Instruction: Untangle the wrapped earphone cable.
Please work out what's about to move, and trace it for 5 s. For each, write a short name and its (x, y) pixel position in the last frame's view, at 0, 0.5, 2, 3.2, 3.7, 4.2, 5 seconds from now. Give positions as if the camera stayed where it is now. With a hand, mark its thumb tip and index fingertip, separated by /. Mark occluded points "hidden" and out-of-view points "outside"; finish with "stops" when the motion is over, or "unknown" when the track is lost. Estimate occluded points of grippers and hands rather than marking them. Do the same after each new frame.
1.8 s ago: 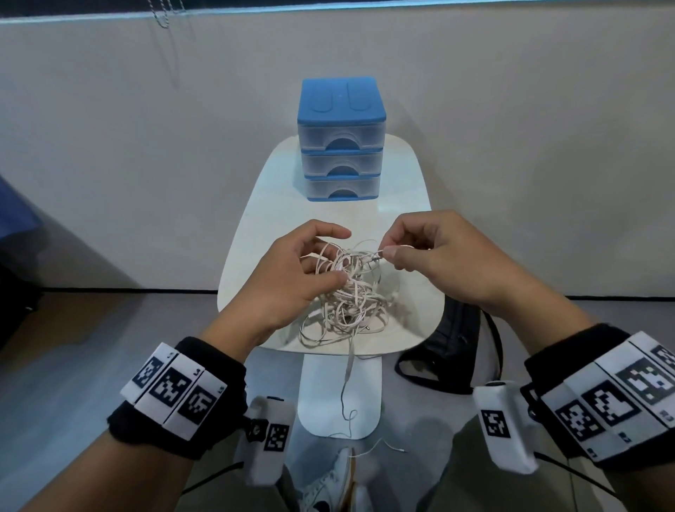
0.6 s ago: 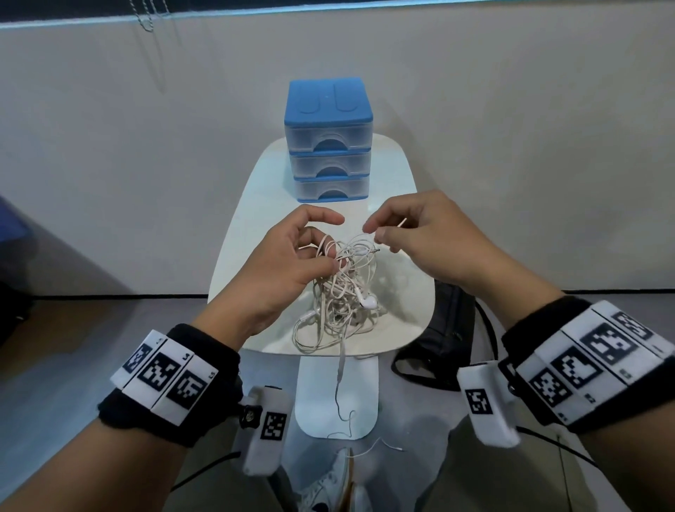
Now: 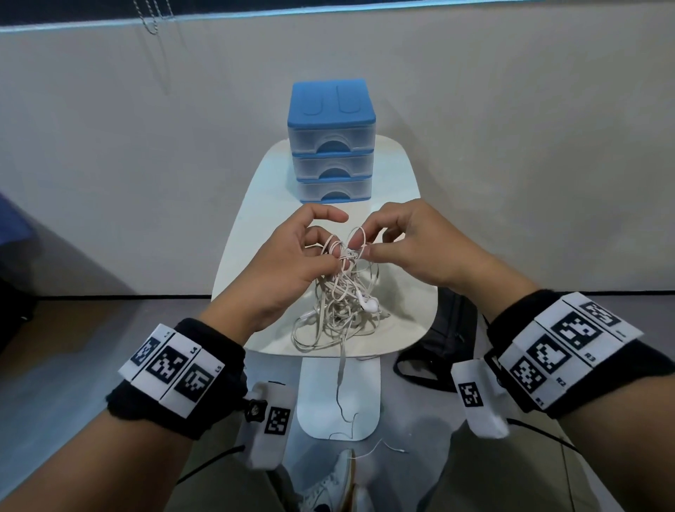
tangled white earphones: (342, 292) (341, 290) (366, 287) (350, 286) (353, 291) (357, 291) (354, 300)
left hand: (340, 267)/(348, 221) (331, 265)/(346, 228) (379, 267)/(357, 256) (350, 233)/(343, 248) (353, 238)/(345, 253) (346, 251)/(362, 245) (361, 273)/(376, 247)
right hand: (359, 253)/(352, 246) (379, 230)/(379, 237) (393, 223)/(401, 239) (375, 233)/(379, 245) (382, 253)/(387, 265) (379, 232)/(384, 247) (369, 147)/(366, 163)

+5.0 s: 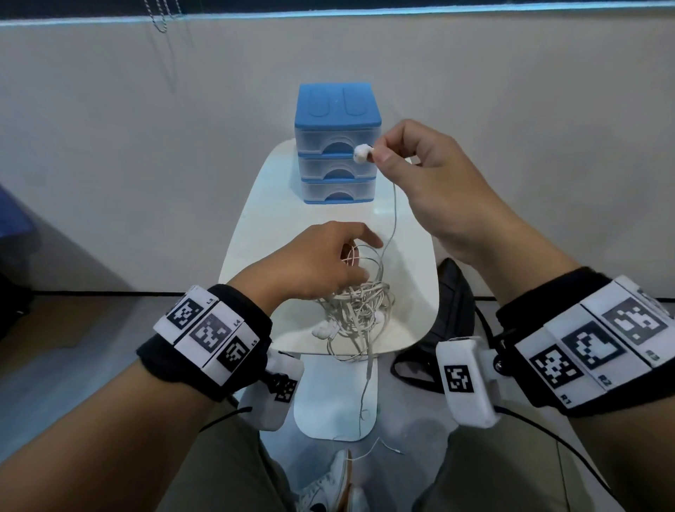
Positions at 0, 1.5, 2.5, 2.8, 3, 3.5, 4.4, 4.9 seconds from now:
tangled white earphones: (359, 299) (354, 291) (353, 290) (352, 287) (348, 287) (349, 277) (353, 294) (354, 293)
left hand: (365, 272)/(380, 247) (354, 257)/(351, 260) (335, 252)/(353, 263) (358, 261)/(347, 269) (339, 250)/(334, 264) (332, 237)/(340, 227) (348, 267)/(354, 264) (351, 247)/(357, 254)
right hand: (378, 149)/(374, 165) (371, 267)/(361, 264) (356, 266)/(364, 275) (358, 263)/(366, 267) (369, 262)/(372, 267) (380, 237)/(369, 238) (377, 241)/(382, 261) (385, 242)/(381, 253)

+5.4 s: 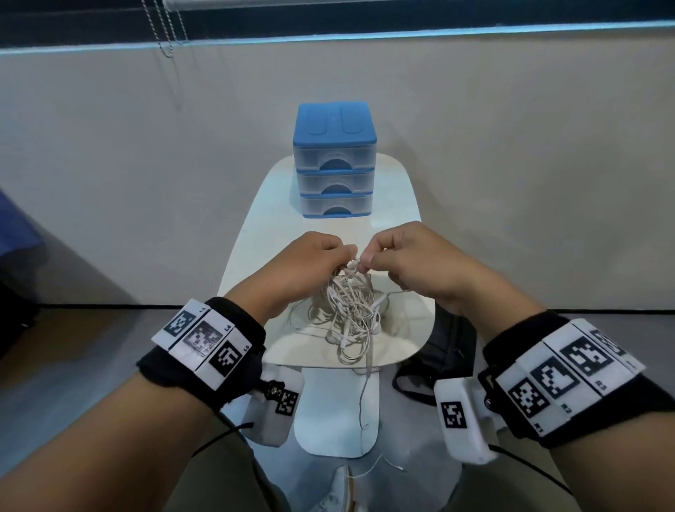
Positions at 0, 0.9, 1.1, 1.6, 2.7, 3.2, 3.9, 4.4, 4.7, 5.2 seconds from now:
tangled white earphones: (351, 305) (346, 306) (348, 308) (340, 300) (337, 303) (336, 305) (345, 311) (348, 312) (353, 304) (340, 284)
left hand: (356, 247)/(344, 270) (355, 255)/(344, 277) (349, 263)/(339, 277) (349, 255)/(331, 264) (339, 253)/(347, 259) (340, 257)/(346, 264) (347, 279)/(352, 267) (360, 357)/(370, 285) (347, 323)/(359, 296) (334, 270)/(343, 274)
right hand: (367, 260)/(364, 273) (359, 251)/(367, 277) (365, 250)/(370, 269) (359, 243)/(359, 259) (421, 257)/(416, 268) (391, 245)/(387, 238) (393, 287)/(386, 281) (380, 277)/(379, 277) (382, 273)/(381, 275) (375, 271)/(369, 275)

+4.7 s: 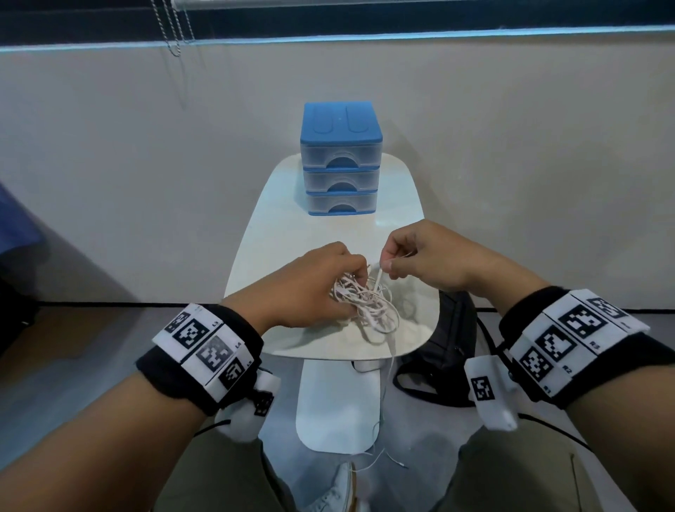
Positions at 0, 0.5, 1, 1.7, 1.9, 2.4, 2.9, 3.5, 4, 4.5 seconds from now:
tangled white earphones: (360, 298) (348, 278) (343, 281) (333, 279) (336, 280) (339, 288) (340, 285) (348, 289) (340, 292) (338, 289)
left hand: (353, 316)/(365, 289) (342, 265)/(350, 269) (338, 268)/(342, 274) (330, 265)/(340, 273) (336, 267)/(346, 274) (363, 263)/(349, 280) (336, 262)/(331, 279) (359, 254)/(357, 259) (343, 253)/(347, 257) (343, 252)/(347, 255)
right hand: (388, 268)/(386, 270) (381, 265)/(375, 269) (379, 262)/(367, 256) (370, 266)/(366, 275) (356, 263)/(364, 275) (354, 285)/(368, 289) (362, 260)/(375, 263) (367, 257)/(373, 267) (371, 281)/(379, 282) (348, 286)/(366, 271)

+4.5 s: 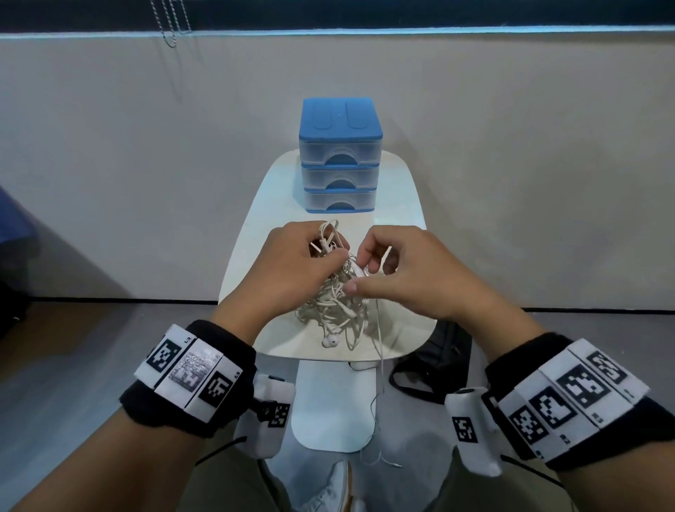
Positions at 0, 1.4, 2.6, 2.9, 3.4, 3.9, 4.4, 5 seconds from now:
tangled white earphones: (336, 289) (344, 280) (347, 285) (336, 276) (345, 276) (345, 278) (341, 277) (329, 276)
left hand: (342, 251)/(346, 254) (331, 244)/(338, 248) (356, 254)/(348, 260) (340, 248)/(338, 250) (341, 242)/(340, 234) (341, 253)/(346, 240) (333, 241)/(337, 235) (321, 229)/(319, 237)
right hand: (346, 286)/(365, 271) (427, 226)/(434, 239) (361, 246)/(389, 275) (364, 245)/(359, 265) (391, 232)/(378, 246) (380, 229)/(369, 228) (340, 249)/(356, 251) (446, 154)/(451, 162)

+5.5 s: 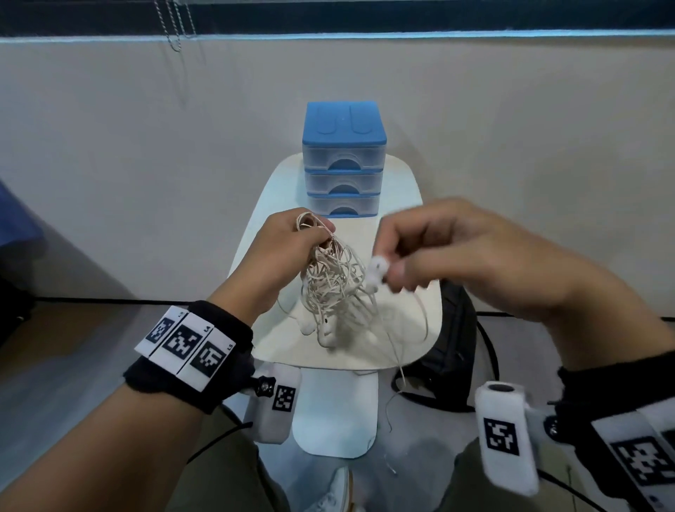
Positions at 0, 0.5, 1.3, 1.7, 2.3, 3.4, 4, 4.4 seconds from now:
tangled white earphones: (334, 279) (329, 278) (343, 285) (355, 279) (354, 287) (362, 284) (356, 295) (353, 295)
left hand: (321, 234)/(334, 234) (328, 236)/(335, 232) (340, 240)/(342, 242) (342, 222)/(360, 221) (338, 291)/(359, 234) (349, 282)/(333, 286) (347, 287)/(336, 297) (345, 278)/(347, 294)
right hand: (391, 276)/(382, 280) (361, 284)/(354, 287) (375, 252)/(378, 253) (387, 243)/(386, 245) (377, 264)/(381, 267) (392, 268)/(383, 271) (368, 261)/(375, 257) (361, 314)/(361, 307)

